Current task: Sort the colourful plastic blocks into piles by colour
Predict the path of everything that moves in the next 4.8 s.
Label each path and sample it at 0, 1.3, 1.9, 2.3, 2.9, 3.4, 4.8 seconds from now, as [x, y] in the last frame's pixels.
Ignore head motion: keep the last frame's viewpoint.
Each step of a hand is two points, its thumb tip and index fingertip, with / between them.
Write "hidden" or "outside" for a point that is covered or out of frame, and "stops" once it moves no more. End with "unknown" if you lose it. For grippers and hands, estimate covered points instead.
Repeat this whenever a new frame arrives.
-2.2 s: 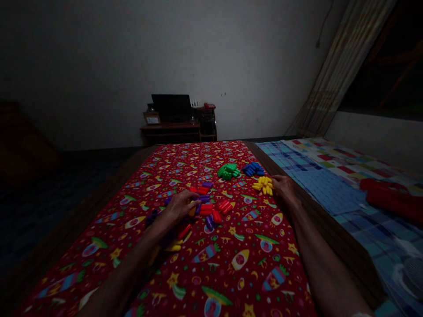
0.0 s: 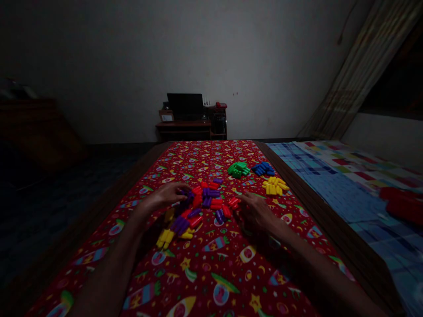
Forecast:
yellow plastic block: [169, 214] [185, 203] [275, 183] [276, 182] hidden hidden hidden
yellow plastic block: [165, 238] [165, 238] [165, 238] [163, 233] [223, 216] [273, 175] [275, 182]
yellow plastic block: [186, 234] [186, 234] [186, 234] [186, 234] [186, 234] [186, 234] [197, 223]
right hand: [242, 205]/[235, 199] [215, 211]/[207, 203] [282, 190]/[276, 185] [283, 189]/[280, 186] [226, 218]/[224, 217] [279, 176]/[272, 175] [224, 245]/[221, 248]

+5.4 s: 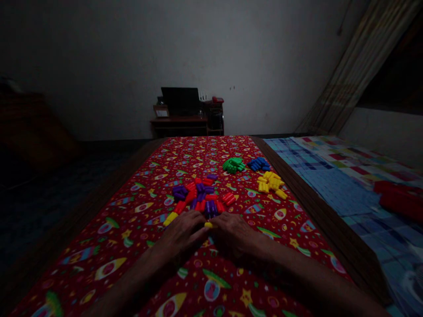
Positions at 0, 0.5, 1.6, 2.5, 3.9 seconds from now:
yellow plastic block: [209, 225] [271, 185] hidden hidden hidden
yellow plastic block: [171, 218] hidden [220, 207] [281, 192] [280, 193]
left hand: [207, 227]/[206, 228] [175, 212]/[175, 210] [207, 225]/[211, 213] [197, 218]/[205, 214] [172, 199]/[174, 191]
right hand: [216, 231]/[211, 228] [270, 190]/[272, 191] [227, 209]/[222, 202] [288, 189]/[285, 189] [205, 200]/[203, 199]

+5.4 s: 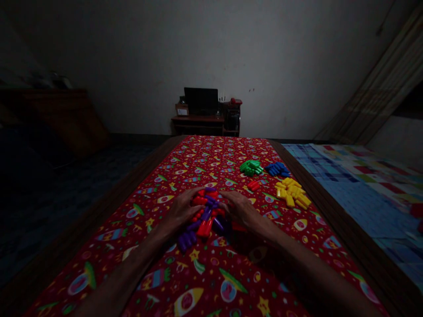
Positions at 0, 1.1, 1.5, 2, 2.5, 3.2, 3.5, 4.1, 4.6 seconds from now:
red plastic block: [200, 202] [250, 188] [248, 190] hidden hidden hidden hidden hidden hidden
red plastic block: [202, 193] [200, 192] [200, 190] [232, 189] [254, 186] hidden hidden hidden hidden
red plastic block: [213, 195] [213, 195] [213, 195] [213, 195] [213, 195] [216, 193] [232, 193] [256, 184] hidden
left hand: [204, 205]/[206, 189] [197, 193]/[199, 194] [201, 193]/[203, 185] [222, 200]/[225, 188] [205, 191]/[207, 187] [217, 198]/[219, 185] [221, 200]/[225, 188] [220, 214]/[224, 209] [220, 217]/[222, 213]
right hand: [221, 207]/[215, 196] [254, 188]/[254, 191] [248, 186]/[248, 186] [236, 193]/[232, 188] [259, 188]/[257, 187] [235, 199]/[229, 192] [239, 198]/[234, 194] [259, 186]/[255, 182] [228, 218]/[218, 209]

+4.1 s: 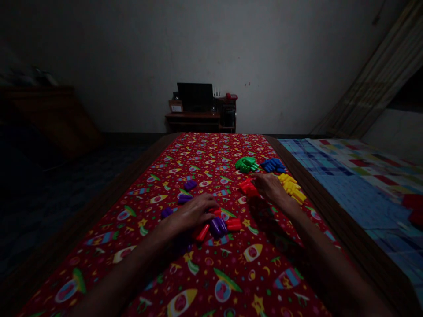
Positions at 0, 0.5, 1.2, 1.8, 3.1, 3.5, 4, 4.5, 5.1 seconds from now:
red plastic block: [215, 212] [217, 210] [252, 180] hidden hidden hidden hidden hidden hidden
red plastic block: hidden hidden [193, 218] [202, 208] [242, 184] hidden hidden hidden hidden
red plastic block: [202, 233] [202, 233] [202, 233] [202, 233] [208, 225] [216, 202] [222, 198] [243, 180] hidden
left hand: [215, 213]/[219, 208] [215, 216]/[217, 212] [185, 221]/[195, 213] [201, 201]/[205, 202] [208, 225]/[217, 218] [216, 199]/[217, 191] [221, 204]/[221, 195] [218, 199]/[220, 196] [231, 233]/[236, 218]
right hand: [254, 183]/[250, 179] [222, 217]/[212, 208] [255, 177]/[251, 177] [228, 195]/[221, 192] [241, 180]/[236, 180] [221, 203]/[215, 200] [226, 193]/[221, 192] [235, 181]/[233, 169] [258, 176]/[258, 183]

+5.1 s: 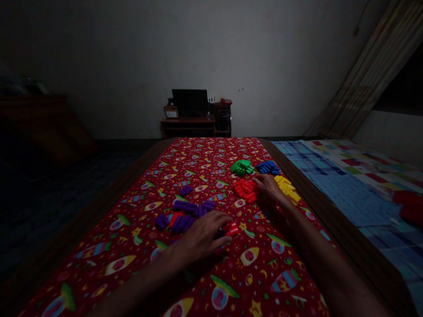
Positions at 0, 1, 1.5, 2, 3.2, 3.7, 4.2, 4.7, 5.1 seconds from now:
red plastic block: [231, 229] [247, 180] hidden hidden hidden hidden hidden hidden hidden
red plastic block: [174, 220] hidden hidden [182, 211] [246, 182] hidden hidden hidden hidden
left hand: [228, 237]/[233, 222] [191, 199]/[194, 196] [178, 217]/[185, 211] [178, 214]/[178, 214] [209, 204]/[214, 203] [209, 206]/[215, 207] [211, 208]/[216, 208] [207, 204]/[213, 204] [187, 203]/[191, 196]
right hand: [253, 179]/[253, 185] [248, 179]/[244, 179] [250, 181]/[248, 184] [255, 169]/[250, 170] [249, 178]/[246, 178] [253, 179]/[253, 182] [250, 177]/[248, 180] [251, 178]/[248, 182] [239, 189]/[236, 192]

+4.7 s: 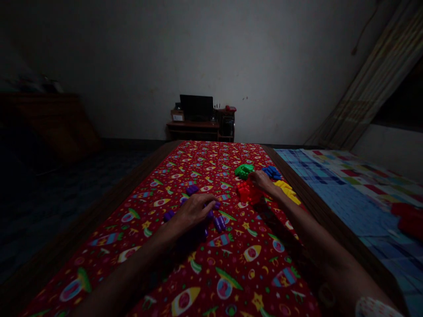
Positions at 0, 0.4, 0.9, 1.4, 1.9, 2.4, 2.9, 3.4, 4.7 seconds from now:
purple ridged block: [185, 243] [185, 243] [191, 228] [193, 226] [193, 226] [193, 226] hidden hidden hidden
purple plastic block: [219, 224] [219, 224] [210, 221] [223, 220] [266, 216] [270, 220] hidden hidden hidden
purple plastic block: [192, 190] [192, 190] [192, 190] [198, 191] [197, 195] [245, 230] [266, 216] hidden hidden
bunch of purple blocks: [201, 216] [201, 216] [199, 216] [205, 215] [205, 215] [205, 215] [206, 210] [205, 208] [205, 217]
left hand: [214, 202]/[218, 203] [195, 200]/[198, 194] [199, 235]/[194, 202] [197, 191]/[201, 189] [202, 199]/[203, 189] [239, 234]/[245, 218] [219, 220]/[221, 210] [219, 218]/[221, 222] [209, 205]/[210, 201]
right hand: [254, 181]/[251, 185] [243, 190]/[240, 193] [211, 233]/[209, 207] [225, 225]/[222, 220] [269, 221]/[268, 220] [246, 237]/[240, 223] [271, 213]/[269, 213] [267, 219]/[260, 216] [256, 211]/[254, 209]

